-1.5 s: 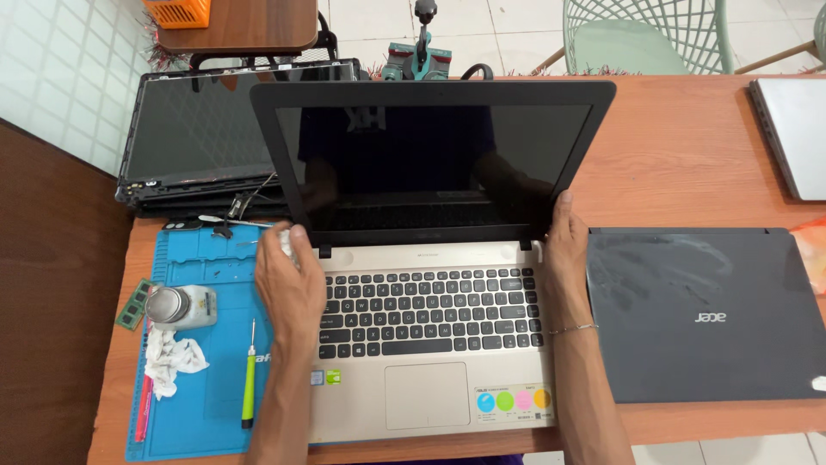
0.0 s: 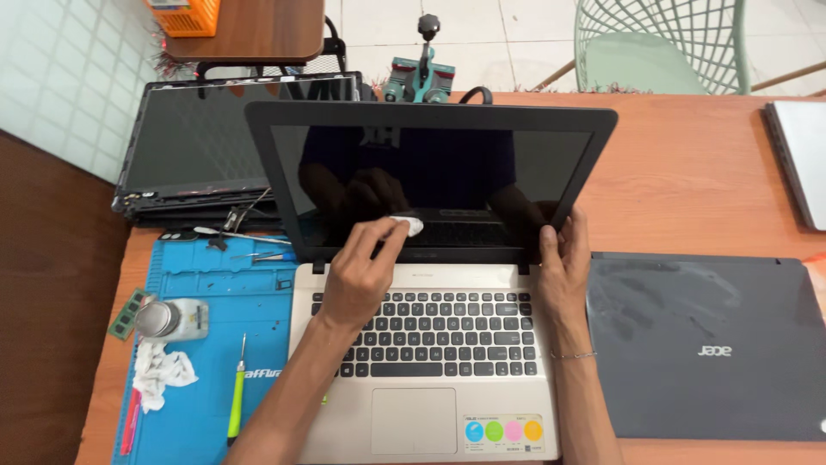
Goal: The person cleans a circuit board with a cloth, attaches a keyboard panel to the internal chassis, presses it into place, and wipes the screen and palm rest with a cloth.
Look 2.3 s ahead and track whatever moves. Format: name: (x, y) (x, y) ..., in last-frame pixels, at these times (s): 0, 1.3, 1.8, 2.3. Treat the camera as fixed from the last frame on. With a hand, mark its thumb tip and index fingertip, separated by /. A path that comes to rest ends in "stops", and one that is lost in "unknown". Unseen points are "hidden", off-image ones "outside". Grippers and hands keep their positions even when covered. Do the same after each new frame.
small white wiping cloth: (408, 225) (427, 245) (341, 242) (356, 231)
left hand: (388, 240)/(401, 222) (405, 255)/(420, 241) (332, 258)/(339, 235) (345, 242)/(351, 225)
right hand: (546, 228)/(551, 202) (546, 231)/(560, 201) (547, 232)/(560, 198) (546, 237)/(577, 192)

